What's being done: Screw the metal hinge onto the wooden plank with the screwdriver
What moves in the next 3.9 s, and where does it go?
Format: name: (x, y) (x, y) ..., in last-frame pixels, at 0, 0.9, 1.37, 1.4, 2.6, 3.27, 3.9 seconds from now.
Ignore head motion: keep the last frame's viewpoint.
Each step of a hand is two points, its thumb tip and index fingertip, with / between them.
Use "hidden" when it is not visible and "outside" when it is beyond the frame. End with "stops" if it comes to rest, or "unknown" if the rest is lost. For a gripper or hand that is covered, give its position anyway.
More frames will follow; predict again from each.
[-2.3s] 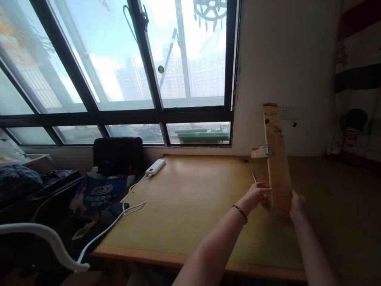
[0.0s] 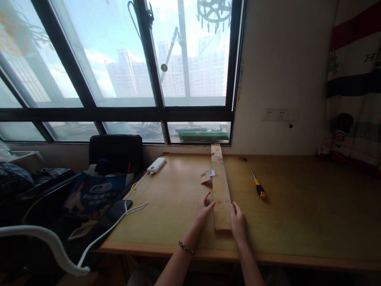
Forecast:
yellow and black screwdriver: (258, 187) (256, 182) (245, 160) (244, 158) (223, 154) stops
right hand: (232, 205)/(231, 202) (257, 188)/(261, 185) (249, 164)/(256, 162) (248, 161)/(255, 159) (225, 149)/(229, 152) (224, 150)/(228, 152) (220, 151)/(225, 152)

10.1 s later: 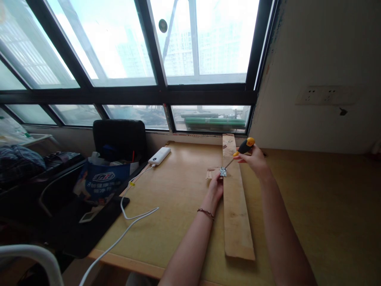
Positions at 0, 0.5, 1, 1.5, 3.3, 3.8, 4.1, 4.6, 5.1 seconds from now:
yellow and black screwdriver: (240, 152) (240, 152) (241, 153) (236, 155) hidden (264, 193) stops
left hand: (223, 173)/(226, 172) (223, 173)/(225, 171) (223, 173)/(226, 171) (223, 172)/(226, 171) (224, 174)/(228, 175) (223, 173)/(226, 170) (221, 172)/(223, 169) (216, 170)/(214, 166) (221, 171)/(220, 169)
right hand: (235, 152)/(242, 147) (234, 151)/(243, 147) (237, 146)/(245, 147) (232, 149)/(240, 148) (241, 177)/(247, 166) (222, 179)/(220, 160) (220, 179)/(220, 164) stops

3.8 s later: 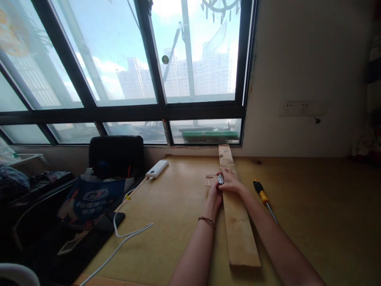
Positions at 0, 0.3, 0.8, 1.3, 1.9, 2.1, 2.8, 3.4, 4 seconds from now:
left hand: (222, 179)/(225, 176) (220, 179)/(222, 176) (215, 177)/(213, 173) (220, 178)/(219, 177) (220, 176)/(220, 174) (220, 175)/(220, 174) (194, 177)/(194, 176) (194, 174)/(193, 174) (201, 172)/(210, 173)

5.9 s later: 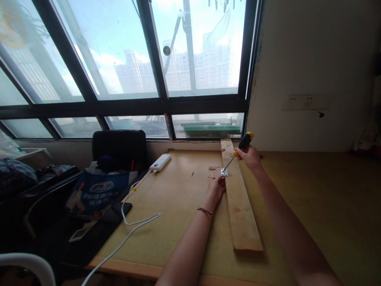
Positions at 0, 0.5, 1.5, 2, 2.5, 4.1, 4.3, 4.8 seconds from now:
yellow and black screwdriver: (239, 150) (234, 152) (233, 154) (232, 155) (234, 155) stops
right hand: (235, 149)/(238, 150) (229, 153)/(232, 152) (226, 155)/(233, 153) (227, 158)/(232, 152) (229, 153)/(236, 151) (229, 158)/(234, 151) (229, 157)/(235, 152) (229, 155)/(235, 152)

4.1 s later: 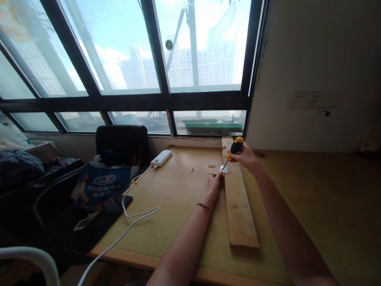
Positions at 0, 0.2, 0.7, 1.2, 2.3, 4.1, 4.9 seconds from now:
yellow and black screwdriver: (233, 152) (233, 152) (235, 151) (236, 151) (236, 151) (255, 150) (256, 181)
right hand: (228, 155)/(234, 148) (228, 154)/(234, 149) (228, 152)/(234, 149) (230, 151)/(237, 149) (230, 152)/(237, 146) (250, 144)/(258, 141) (250, 176)/(254, 173)

